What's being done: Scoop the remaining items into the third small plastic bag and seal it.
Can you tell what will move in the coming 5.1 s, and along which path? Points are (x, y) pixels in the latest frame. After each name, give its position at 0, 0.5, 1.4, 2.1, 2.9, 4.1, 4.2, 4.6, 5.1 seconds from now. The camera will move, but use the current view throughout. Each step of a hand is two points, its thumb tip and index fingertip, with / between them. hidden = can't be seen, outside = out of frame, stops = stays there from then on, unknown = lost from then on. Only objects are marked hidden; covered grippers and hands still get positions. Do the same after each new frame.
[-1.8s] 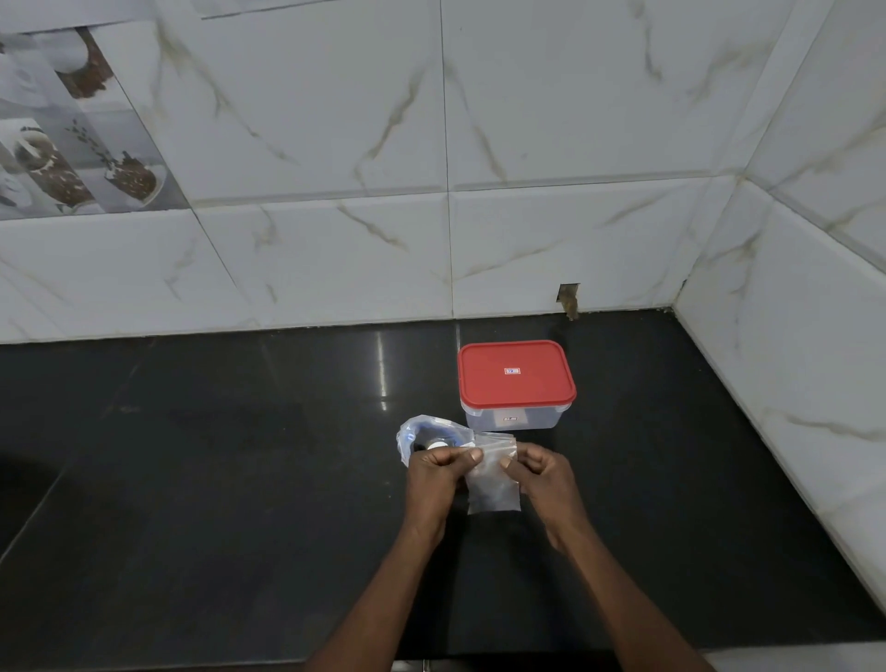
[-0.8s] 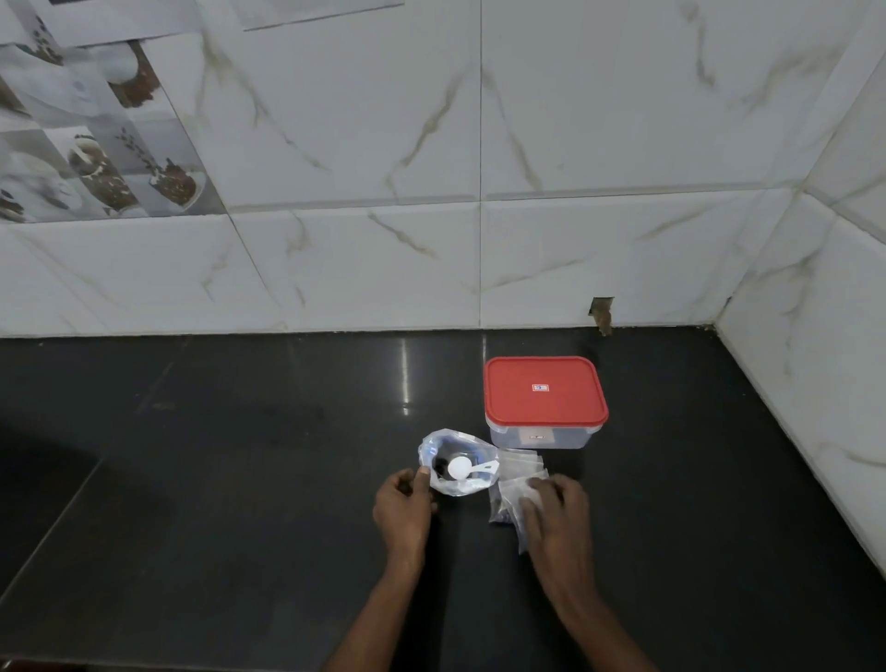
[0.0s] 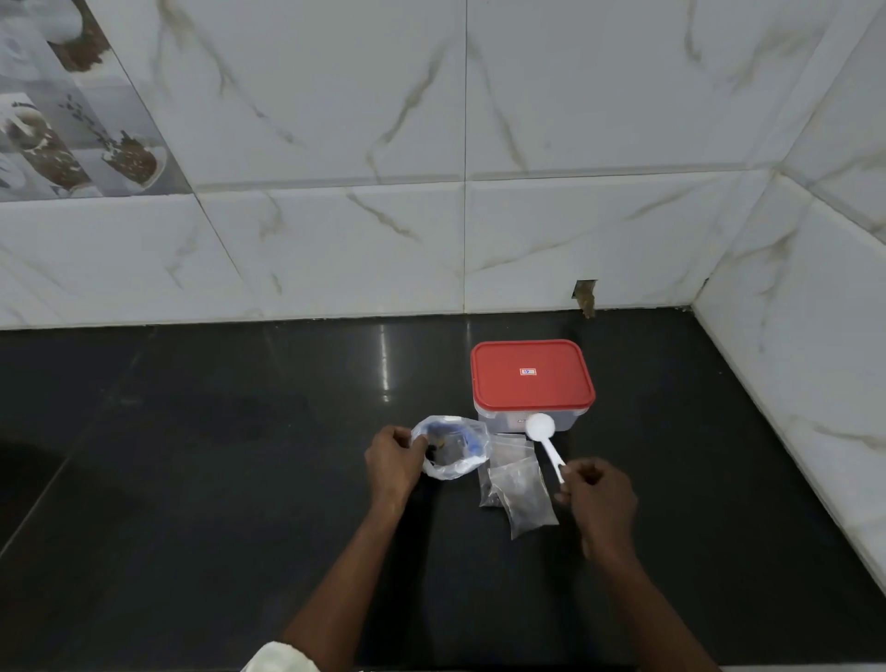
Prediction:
large clear bag with blue zipper: (451, 446) (455, 448) (436, 451) (424, 468) (438, 449) (452, 441) (446, 437) (459, 427) (482, 383)
white measuring spoon: (547, 442) (564, 459) (568, 473) stops
left hand: (423, 437)/(416, 439) (426, 444)/(425, 446) (416, 449)/(403, 445) (417, 474)/(412, 458) (430, 448)/(433, 439) (438, 465)/(418, 403) (438, 467)/(429, 419) (425, 441)/(425, 416) (438, 419)/(433, 408)
right hand: (572, 476)/(567, 476) (576, 481)/(571, 489) (477, 423)/(470, 435) (459, 452)/(462, 455) (452, 426)/(451, 423) (495, 435)/(496, 427) (491, 429)/(492, 421) (498, 386)/(501, 372) (485, 312)/(507, 314)

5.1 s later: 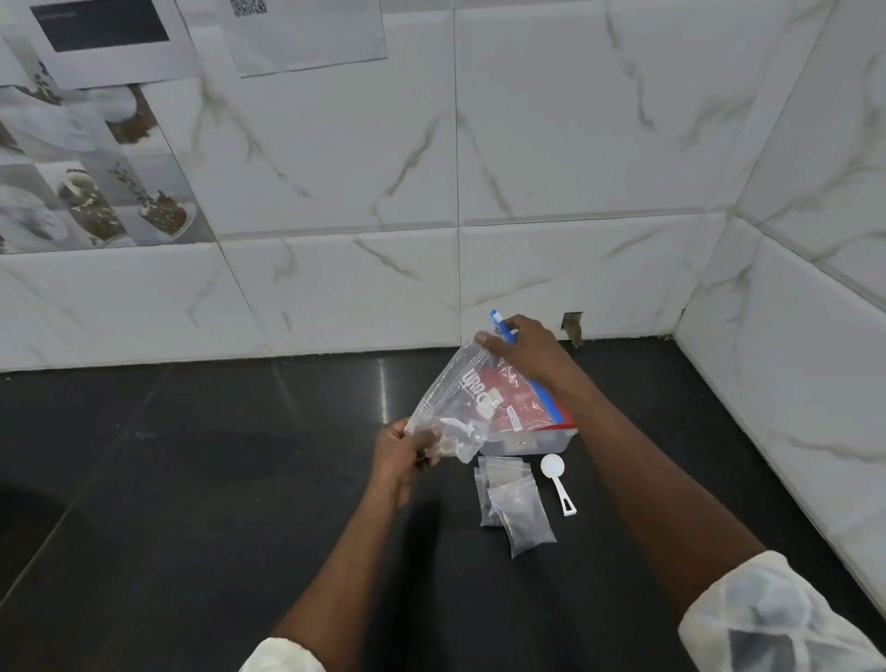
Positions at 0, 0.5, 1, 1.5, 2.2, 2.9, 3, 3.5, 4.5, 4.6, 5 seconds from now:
large clear bag with blue zipper: (478, 398) (490, 414) (494, 411) (488, 413) (495, 406) (517, 412) (515, 411) (509, 405) (517, 410) (516, 411) (514, 416)
left hand: (440, 439)/(434, 430) (442, 444)/(438, 432) (466, 466)/(451, 444) (502, 481)/(496, 470) (473, 455)/(462, 431) (458, 460)/(454, 440) (477, 464)/(461, 431) (471, 455)/(479, 446) (475, 457)/(479, 437) (469, 455)/(479, 441) (469, 462)/(465, 437)
right hand: (480, 338)/(499, 340) (532, 398)/(546, 400) (527, 427)/(519, 432) (535, 411)/(526, 402) (546, 413)/(548, 411) (568, 449)/(567, 437) (565, 451)/(563, 440) (553, 453)/(555, 432) (574, 455)/(569, 431) (570, 461)/(563, 444) (565, 457)/(572, 442)

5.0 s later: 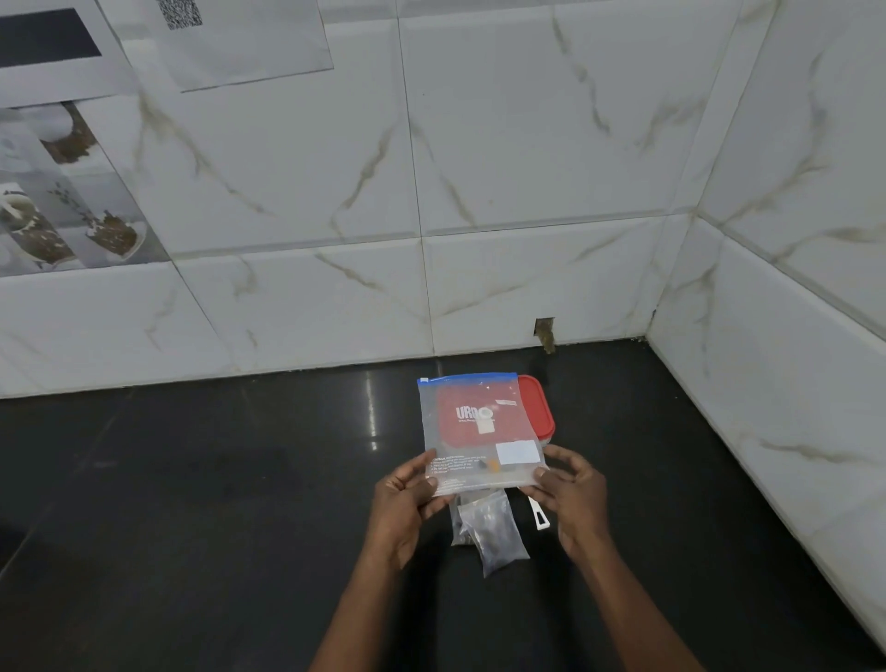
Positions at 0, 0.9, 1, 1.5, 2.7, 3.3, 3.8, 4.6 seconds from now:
large clear bag with blue zipper: (480, 431) (485, 438) (485, 439) (484, 461) (464, 479) (462, 496) (433, 486) (423, 465)
left hand: (435, 481)/(431, 454) (438, 480)/(439, 478) (437, 484)/(437, 481) (444, 476)/(447, 468) (411, 433)/(416, 431) (410, 434)/(419, 434) (376, 432)/(384, 432) (376, 444)/(387, 439)
right hand: (534, 471)/(540, 454) (529, 473)/(529, 473) (531, 474)/(530, 471) (523, 466)/(520, 463) (505, 432)/(503, 426) (404, 423)/(401, 419) (467, 407)/(470, 412) (464, 407)/(461, 408)

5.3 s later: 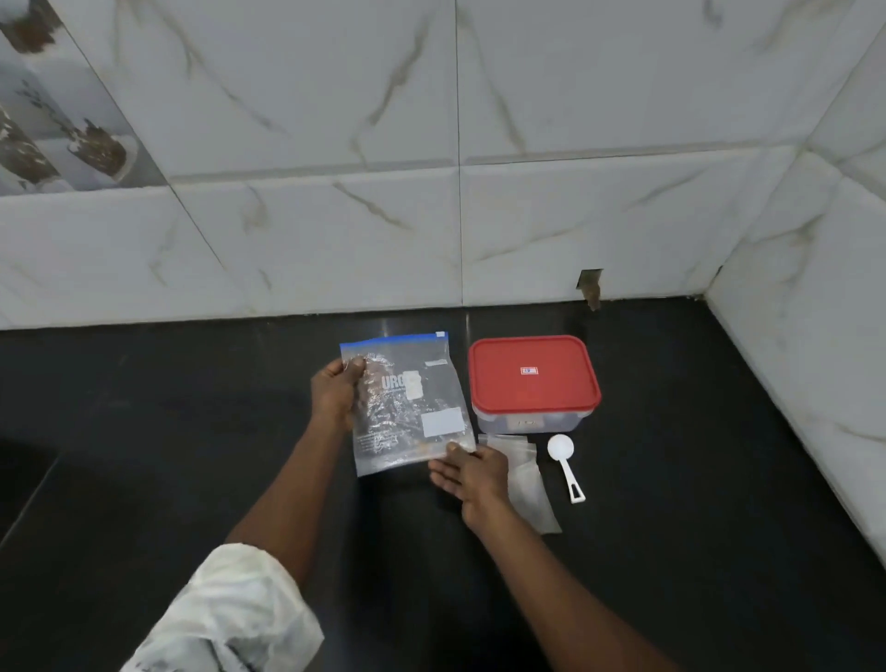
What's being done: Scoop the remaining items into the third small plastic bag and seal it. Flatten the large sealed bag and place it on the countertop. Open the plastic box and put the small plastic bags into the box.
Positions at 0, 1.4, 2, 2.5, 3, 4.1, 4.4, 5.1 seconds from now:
large clear bag with blue zipper: (406, 402) (424, 394) (421, 391) stops
red box lid: (533, 373) (533, 373) (533, 373) (533, 373) (533, 376) (415, 492) (419, 487) (400, 486)
left hand: (363, 367)/(363, 369) (429, 402)/(407, 378) (437, 395)/(419, 368) (458, 378)/(469, 392) (472, 390)/(474, 387) (361, 487)/(353, 485) (360, 488)/(354, 486) (494, 476)/(496, 474)
right hand: (446, 447)/(446, 447) (439, 477)/(443, 443) (419, 495)/(448, 450) (605, 375)/(604, 384) (599, 382)/(594, 383) (497, 477)/(475, 475) (555, 493)/(557, 490) (547, 486)/(539, 486)

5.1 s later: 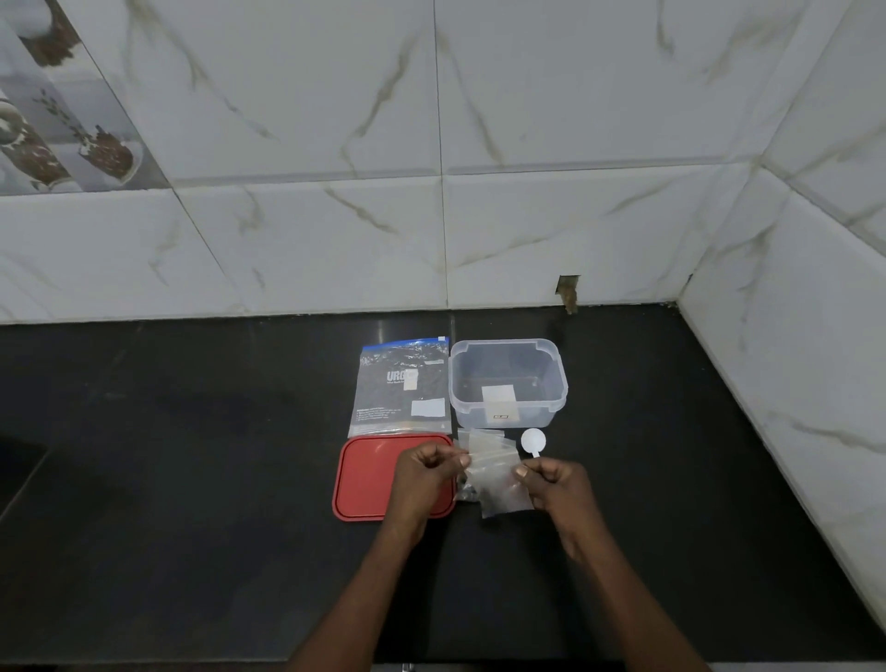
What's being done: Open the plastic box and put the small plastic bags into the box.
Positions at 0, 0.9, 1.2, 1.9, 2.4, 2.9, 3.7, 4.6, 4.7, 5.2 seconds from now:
small clear zip bag: (498, 482) (440, 488) (459, 462) (466, 452) (472, 451) (503, 386) (532, 387) (520, 375) stops
small clear zip bag: (483, 446) (483, 460) (492, 451) (475, 449) (477, 448) (506, 385) (534, 388) (520, 375) stops
left hand: (466, 462)/(468, 459) (431, 476)/(436, 483) (452, 443)/(455, 455) (462, 441)/(461, 428) (467, 449)/(468, 455) (497, 402)/(493, 400) (520, 393)/(506, 389) (466, 487)/(467, 484) (470, 492)/(474, 481) (468, 497)/(479, 481)
right hand: (516, 472)/(508, 471) (496, 456)/(497, 461) (492, 458)/(494, 455) (493, 439)/(483, 443) (484, 434)/(487, 435) (527, 371)/(527, 374) (560, 373)/(564, 364) (490, 442)/(503, 451) (492, 446)/(502, 448) (499, 446)/(505, 448)

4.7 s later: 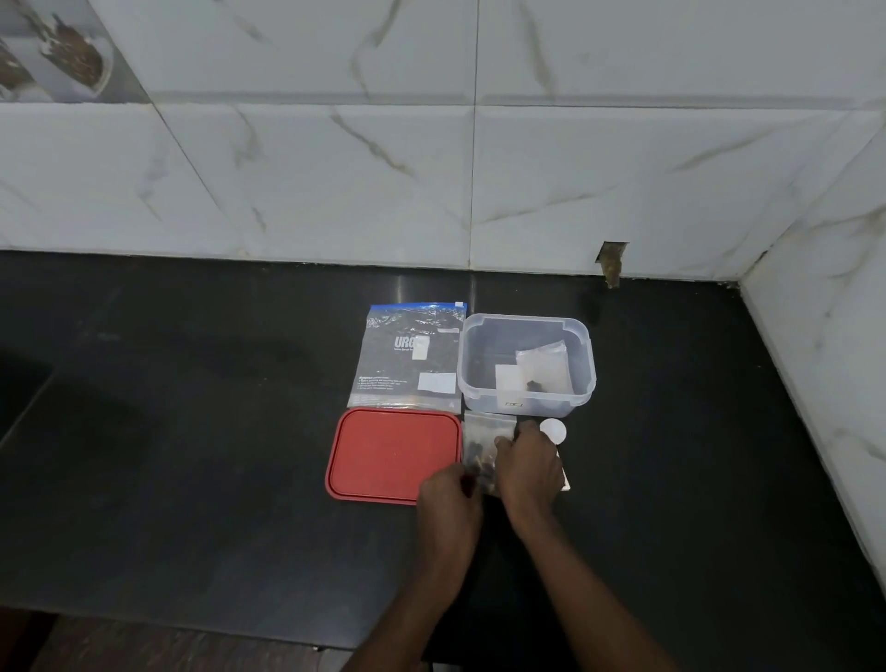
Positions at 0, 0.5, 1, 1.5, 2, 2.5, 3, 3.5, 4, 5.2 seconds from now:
small clear zip bag: (485, 446) (485, 448) (484, 450) (492, 450) (515, 422) (522, 431) (541, 344) (488, 367) (497, 370) (497, 370)
left hand: (474, 486)/(479, 473) (471, 490)/(485, 474) (471, 484)/(479, 472) (481, 456)/(467, 459) (509, 424)/(509, 420) (498, 403)/(498, 403) (459, 381)/(453, 364) (468, 390)/(460, 365) stops
right hand: (504, 436)/(514, 439) (511, 437)/(518, 438) (504, 445)/(510, 448) (503, 456)/(502, 441) (524, 405)/(528, 405) (532, 403)/(529, 402) (551, 345)/(553, 363) (498, 366)/(512, 355) (542, 360)/(543, 356) (542, 376)/(540, 361)

